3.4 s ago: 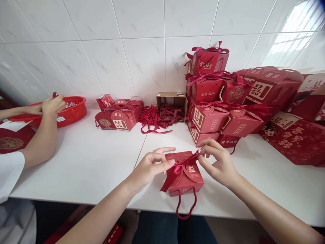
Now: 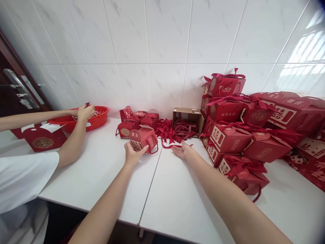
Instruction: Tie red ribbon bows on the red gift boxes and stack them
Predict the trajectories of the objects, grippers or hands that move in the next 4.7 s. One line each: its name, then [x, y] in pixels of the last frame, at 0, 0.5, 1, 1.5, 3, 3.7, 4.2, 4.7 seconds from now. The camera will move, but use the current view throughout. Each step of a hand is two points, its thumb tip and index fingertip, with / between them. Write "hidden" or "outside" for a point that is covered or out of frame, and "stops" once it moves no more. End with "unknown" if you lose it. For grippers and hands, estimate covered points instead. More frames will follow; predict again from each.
red gift box with rope handle: [144, 140] [147, 142] [170, 168] [182, 176] [180, 180] [193, 188] [194, 186] [190, 186]
red satin ribbon: [173, 146] [206, 110] [256, 172] [211, 188] [211, 164] [190, 182] [183, 175] [196, 169]
left hand: [147, 147]/[135, 142] [151, 151]/[139, 142] [160, 176]/[162, 151] [177, 172]/[183, 166] [167, 164]/[165, 161] [177, 171]/[173, 165] [161, 168]/[160, 176] [177, 165]/[176, 169]
right hand: [175, 141]/[174, 143] [212, 106]/[205, 105] [249, 138]/[254, 156] [201, 163]/[210, 182] [224, 144]/[219, 163] [184, 166]/[184, 181] [189, 163]/[186, 166] [206, 176]/[205, 178]

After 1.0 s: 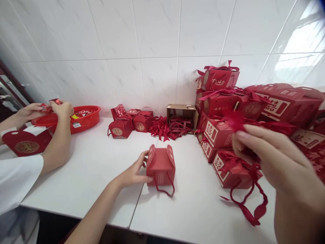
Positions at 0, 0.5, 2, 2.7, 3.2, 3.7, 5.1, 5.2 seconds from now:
red gift box with rope handle: [161, 167] [171, 177] [170, 179] [184, 187] [185, 186] [182, 185] [184, 195] [184, 195]
red satin ribbon: [246, 169] [201, 188] [199, 163] [180, 182] [173, 174] [187, 168] [183, 184] [182, 183]
left hand: [152, 176]/[154, 150] [167, 171]/[174, 165] [156, 163]/[155, 160] [166, 171]/[163, 164] [152, 168]/[150, 176] [168, 164]/[167, 168] [155, 193]/[152, 207] [160, 204]/[162, 214]
right hand: [239, 132]/[244, 152] [192, 161]/[201, 181] [212, 141]/[207, 161] [175, 164]/[175, 180] [179, 162]/[177, 164] [197, 174]/[197, 176] [215, 198]/[212, 198] [212, 206]/[208, 209]

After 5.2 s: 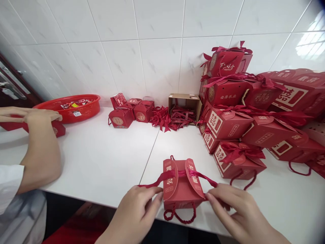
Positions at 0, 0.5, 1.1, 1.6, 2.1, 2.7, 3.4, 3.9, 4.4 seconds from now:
red satin ribbon: [181, 174] [181, 173] [180, 175] [179, 174] [179, 182] [182, 194] [192, 139] [190, 148] [177, 175]
left hand: [158, 192]/[159, 201] [138, 168]/[140, 168] [124, 170]/[132, 170] [115, 160]/[123, 157] [118, 135]/[126, 131] [128, 116]/[149, 128] [194, 139]/[180, 129] [178, 141]/[183, 131] [119, 175]/[124, 172]
right hand: [210, 196]/[205, 199] [225, 176]/[228, 160] [229, 166]/[227, 172] [235, 166]/[236, 169] [238, 140]/[233, 140] [228, 122]/[221, 121] [207, 142]/[194, 136] [204, 154]/[185, 155] [254, 182]/[255, 184]

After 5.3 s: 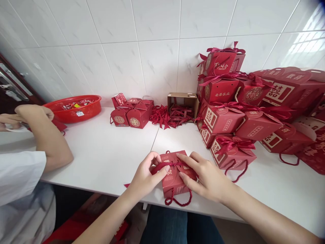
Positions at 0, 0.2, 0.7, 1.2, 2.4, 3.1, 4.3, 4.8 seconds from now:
red gift box with rope handle: [176, 174] [176, 174] [176, 173] [178, 180] [180, 184] [179, 186] [250, 196] [295, 168]
red satin ribbon: [174, 163] [174, 163] [176, 165] [177, 172] [177, 173] [177, 176] [255, 182] [306, 156]
left hand: [167, 165]/[159, 165] [168, 165]/[160, 166] [170, 165]/[162, 168] [159, 191]/[159, 201] [159, 167]/[162, 171] [164, 164]/[160, 171] [151, 165]/[149, 156] [152, 164]/[149, 157]
right hand: [182, 174]/[176, 156] [182, 173]/[178, 156] [186, 169]/[185, 157] [203, 166]/[213, 178] [199, 179]/[206, 182] [202, 187]/[209, 190] [250, 227]/[241, 158] [301, 177]/[297, 167]

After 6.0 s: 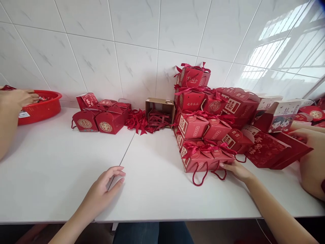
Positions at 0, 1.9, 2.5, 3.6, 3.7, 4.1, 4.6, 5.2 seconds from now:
red gift box with rope handle: [196, 158] [196, 158] [196, 158] [193, 155] [193, 155] [205, 132] [193, 78] [194, 78]
red gift box with rope handle: [218, 157] [225, 64] [205, 79] [205, 76] [205, 76] [205, 76] hidden hidden
red satin ribbon: [196, 150] [196, 150] [196, 150] [193, 147] [193, 147] [214, 120] [194, 65] [195, 64]
red satin ribbon: [216, 148] [228, 46] [205, 69] [206, 66] [206, 66] [206, 66] hidden hidden
left hand: [123, 178]/[122, 172] [111, 142]/[102, 136] [110, 141]/[98, 133] stops
right hand: [219, 162]/[213, 157] [220, 71]/[237, 52] [197, 81]/[206, 70] [187, 161]/[194, 148] [187, 161]/[194, 149] [203, 141]/[215, 119] [188, 79]/[197, 65] [189, 81]/[204, 64]

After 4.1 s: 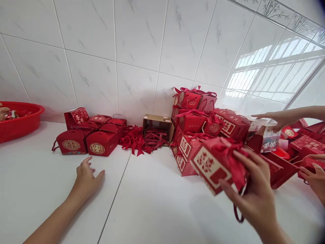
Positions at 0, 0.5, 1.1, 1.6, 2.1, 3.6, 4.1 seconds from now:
red gift box with rope handle: [221, 166] [197, 103] [199, 104] stops
shiny red gift box with gold emblem: [102, 142] [102, 142] [102, 142] [102, 142] [102, 142] [107, 151] [138, 182]
red satin ribbon: [230, 154] [198, 92] [200, 93] [202, 94] stops
red satin ribbon: hidden hidden hidden hidden hidden [185, 130] [183, 179]
left hand: [105, 169]/[91, 157] [104, 169]/[91, 158] [104, 170]/[92, 158] [104, 170]/[93, 158] [107, 163]/[88, 154] [113, 159]/[92, 151] [123, 194]/[136, 162]
right hand: [219, 175]/[229, 151] [191, 104]/[199, 92] [193, 106]/[206, 92] [220, 160]/[239, 147] [197, 198]/[202, 183] [202, 132]/[187, 118] [166, 162]/[173, 171]

